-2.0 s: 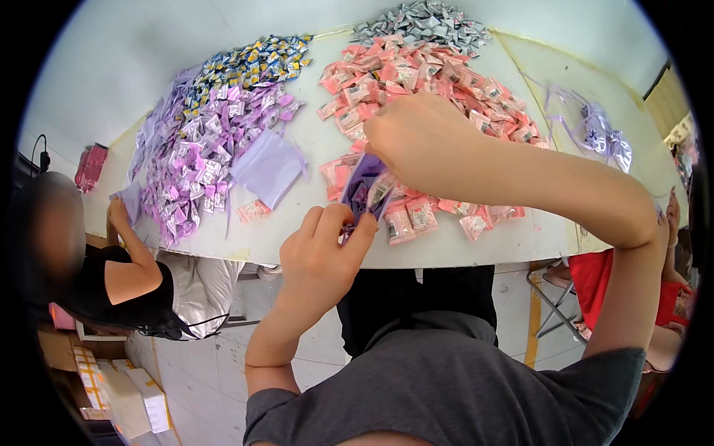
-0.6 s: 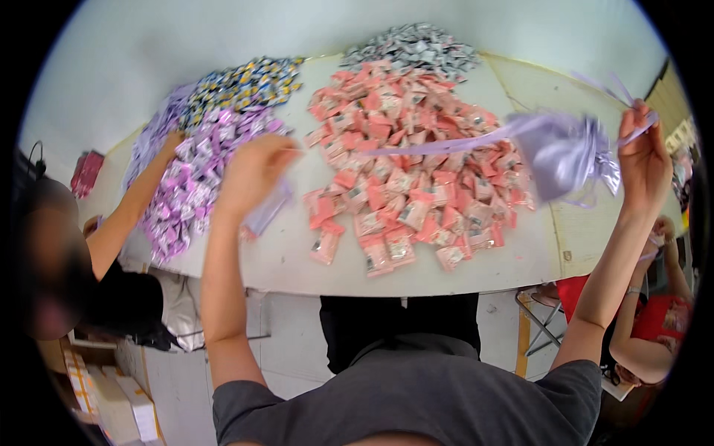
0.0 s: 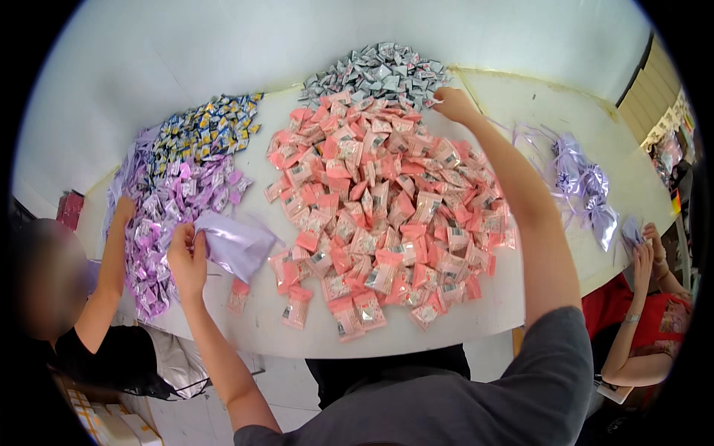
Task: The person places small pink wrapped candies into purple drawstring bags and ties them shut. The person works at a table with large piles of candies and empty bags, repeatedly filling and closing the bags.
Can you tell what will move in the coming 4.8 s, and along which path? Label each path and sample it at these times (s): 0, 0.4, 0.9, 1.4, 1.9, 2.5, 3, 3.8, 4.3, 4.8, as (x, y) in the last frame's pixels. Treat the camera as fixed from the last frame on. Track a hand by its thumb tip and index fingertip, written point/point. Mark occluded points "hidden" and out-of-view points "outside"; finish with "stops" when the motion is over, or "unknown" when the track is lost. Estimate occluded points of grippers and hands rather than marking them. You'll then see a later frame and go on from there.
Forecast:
purple satin drawstring bag: (235, 244) (231, 240) (233, 238) (249, 235) (262, 282) (296, 328) (276, 342) (270, 324) (253, 295) (238, 285)
silver wrapped candy: hidden (429, 92) (484, 111) (470, 151) (452, 196) (371, 343) (338, 302) hidden hidden hidden
pink wrapped candy: hidden hidden hidden (460, 151) (477, 145) (333, 352) (303, 304) (276, 289) (265, 282) hidden
left hand: (199, 235)/(195, 233) (198, 239)/(194, 246) (200, 241)/(195, 243) (217, 236)/(209, 231) (229, 264)/(217, 258) (305, 360)/(309, 351) (298, 355)/(306, 355) (274, 345)/(272, 339) (239, 306)/(231, 294) (219, 287)/(213, 267)
right hand: (434, 106)/(434, 96) (428, 103)/(424, 87) (489, 98)/(484, 105) (464, 165)/(465, 141) (472, 154)/(480, 135) (335, 354)/(327, 342) (303, 297)/(296, 308) (288, 284)/(292, 266) (282, 256)/(271, 237) (281, 233)/(273, 218)

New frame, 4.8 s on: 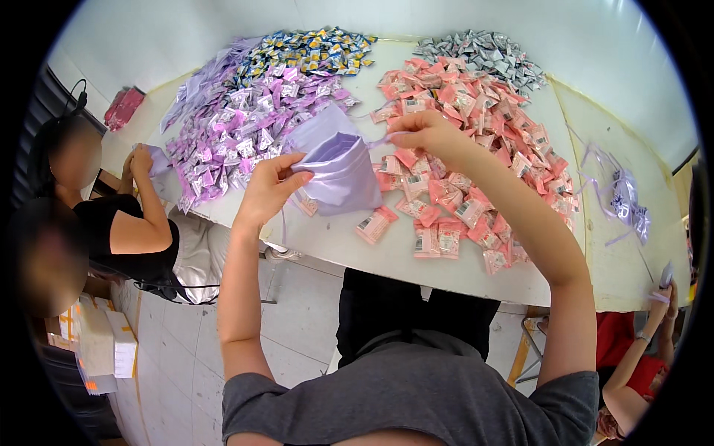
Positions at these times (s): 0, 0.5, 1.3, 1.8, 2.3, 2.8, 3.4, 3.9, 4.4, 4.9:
purple satin drawstring bag: (338, 173) (332, 151) (632, 170) (629, 179) (629, 179) hidden hidden hidden hidden hidden
purple satin drawstring bag: (318, 128) (318, 128) (318, 128) (338, 116) (338, 141) (370, 198) (347, 193) (337, 169) (348, 139) (476, 174)
silver wrapped candy: hidden hidden hidden (519, 96) (533, 95) (562, 92) hidden hidden hidden hidden
pink wrapped candy: hidden hidden hidden hidden (531, 139) (524, 101) hidden hidden hidden hidden
left hand: (309, 174)/(306, 156) (288, 149)/(292, 149) (301, 127)/(286, 120) (301, 98)/(301, 93) (286, 114)/(279, 114) (345, 223)/(355, 210) (344, 232)/(353, 214) (308, 193)/(305, 188) (287, 153)/(291, 172) (481, 84)/(477, 103)
right hand: (397, 141)/(390, 128) (370, 132)/(383, 134) (678, 130)/(670, 149) (519, 104)/(517, 92) (536, 136)/(540, 141) (540, 93)/(538, 88) (365, 199)/(346, 188) (363, 144)/(369, 143) (420, 85)/(433, 116) (509, 163)/(493, 160)

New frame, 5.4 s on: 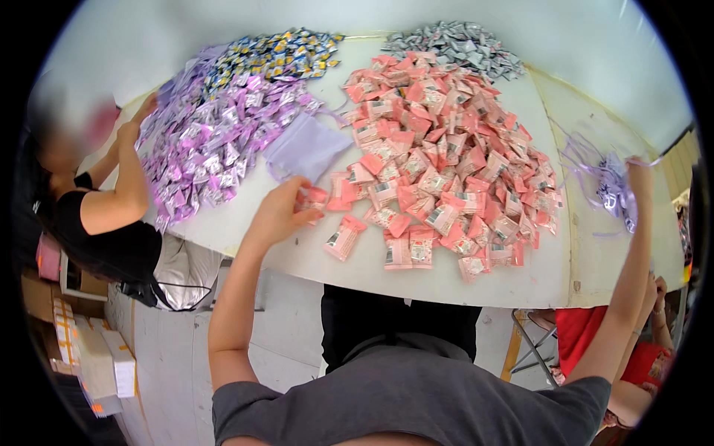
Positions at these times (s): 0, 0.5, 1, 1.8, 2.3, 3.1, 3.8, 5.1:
purple satin drawstring bag: (620, 192) (617, 227) (617, 227) hidden hidden hidden hidden hidden
purple satin drawstring bag: (306, 149) (313, 142) (304, 143) (301, 149) (348, 156) (291, 157) (315, 157) (355, 150)
silver wrapped candy: hidden hidden (509, 66) (537, 124) (557, 97) hidden hidden hidden
pink wrapped candy: hidden hidden hidden hidden (523, 102) (334, 163) (330, 162) hidden
left hand: (316, 215)/(309, 191) (284, 157)/(272, 139) (270, 156)/(263, 148) (264, 151)/(260, 151) (320, 195)/(330, 184) (324, 197)/(323, 189) (315, 185)/(316, 176) (280, 122)/(284, 110)
right hand: (630, 164)/(630, 162) (510, 94)/(509, 78) (496, 89)/(506, 64) (538, 108)/(532, 107) (539, 95)/(535, 96) (293, 141)/(318, 149) (362, 206)/(359, 195) (488, 54)/(492, 73)

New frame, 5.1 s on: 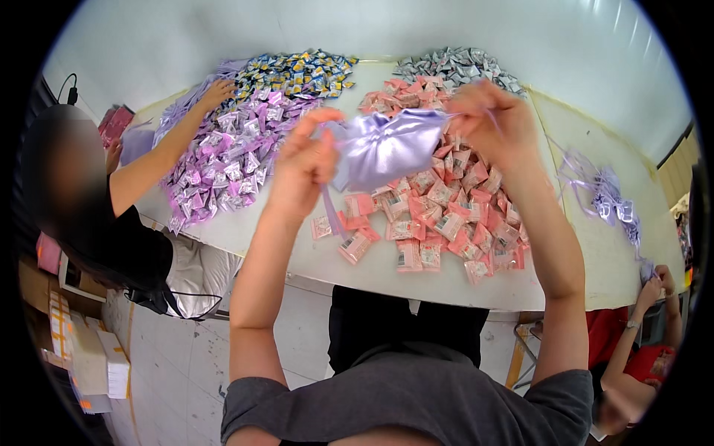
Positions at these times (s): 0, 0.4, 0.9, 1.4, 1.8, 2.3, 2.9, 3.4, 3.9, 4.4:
purple satin drawstring bag: (387, 149) (483, 164) (612, 161) (602, 150) (602, 150) hidden hidden hidden hidden hidden
purple satin drawstring bag: hidden (364, 162) (324, 160) (311, 176) (318, 166) (367, 153) (402, 231) (391, 194) (383, 174) (421, 184)
silver wrapped candy: hidden hidden hidden (512, 108) (539, 136) (555, 136) (400, 202) hidden hidden hidden
pink wrapped candy: hidden hidden hidden hidden hidden (545, 143) (418, 233) hidden hidden hidden
left hand: (314, 131)/(317, 121) (388, 91)/(397, 71) (307, 167)/(296, 161) (291, 174)/(287, 167) (288, 156)/(287, 156) (347, 149)/(359, 140) (385, 235)/(407, 242) (367, 208)/(376, 203) (341, 175)/(344, 183) (302, 142)/(306, 156)
right hand: (488, 79)/(492, 95) (506, 144)/(501, 120) (584, 161)/(583, 159) (512, 114)/(517, 109) (542, 134)/(541, 138) (538, 137)/(538, 134) (411, 228)/(403, 224) (439, 173)/(421, 140) (413, 144)/(414, 142) (553, 140)/(552, 169)

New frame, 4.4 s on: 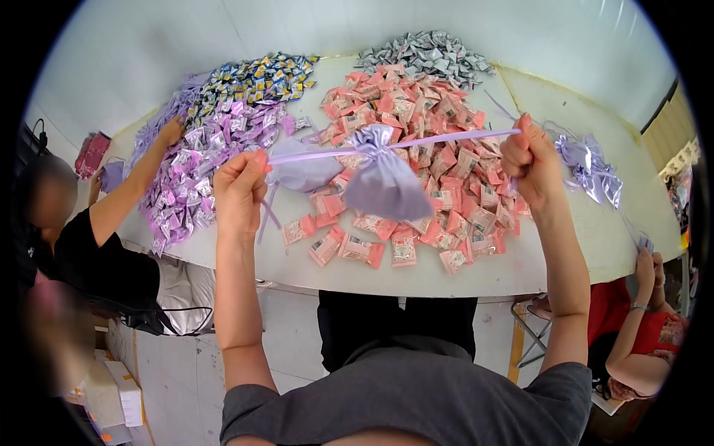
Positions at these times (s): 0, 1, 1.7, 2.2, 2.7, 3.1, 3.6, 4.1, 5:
purple satin drawstring bag: (383, 178) (562, 149) (566, 149) (566, 149) hidden hidden hidden hidden hidden
purple satin drawstring bag: (303, 165) (296, 168) (291, 181) (293, 193) (323, 191) (319, 202) (305, 188) (306, 159) (572, 104)
pink wrapped candy: hidden hidden hidden hidden (492, 93) (421, 128) (311, 191) hidden hidden
left hand: (258, 151)/(265, 164) (272, 158)/(269, 162) (285, 199)/(283, 197) (282, 205)/(281, 190) (297, 191)/(296, 171) (303, 211)/(304, 176) (278, 197)/(275, 188) (256, 135)/(256, 153) (259, 155)/(249, 145)
right hand: (525, 116)/(526, 147) (612, 116)/(613, 124) (491, 117)/(492, 114) (473, 91)/(471, 90) (499, 98)/(502, 100) (328, 190)/(333, 183) (327, 175)/(314, 152) (325, 127)/(333, 121) (595, 108)/(590, 108)

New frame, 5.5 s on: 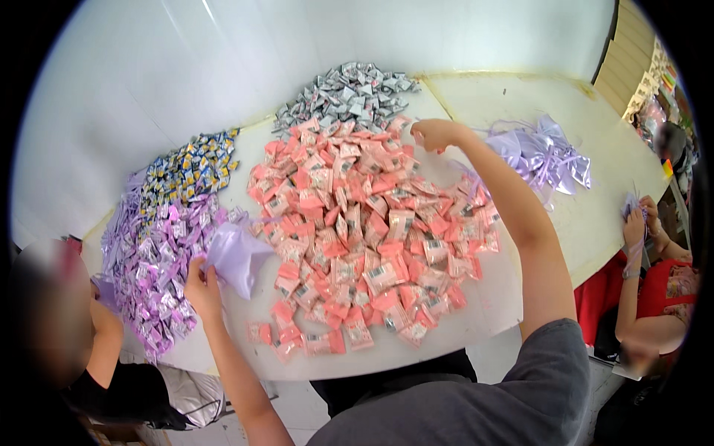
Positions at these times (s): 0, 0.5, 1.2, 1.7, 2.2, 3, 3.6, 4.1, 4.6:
purple satin drawstring bag: (238, 256) (241, 265) (245, 263) (243, 275) (255, 280) (258, 319) (351, 423) outside (563, 154)
silver wrapped candy: hidden hidden (407, 99) (319, 223) hidden hidden hidden hidden hidden
pink wrapped candy: (398, 125) (390, 128) (346, 162) (282, 217) hidden hidden hidden hidden hidden
left hand: (211, 270)/(204, 261) (215, 270)/(211, 272) (212, 272)/(210, 267) (256, 317)/(262, 307) (263, 320)/(261, 314) (203, 331)/(202, 329) (328, 403)/(314, 385) outside (327, 364)/(267, 319)
right hand: (426, 141)/(417, 133) (389, 115)/(397, 115) (404, 108)/(398, 99) (280, 213)/(283, 217) (245, 275)/(252, 275) (286, 267)/(280, 267) (395, 390)/(388, 392) (442, 427)/(427, 415) (531, 224)/(571, 177)

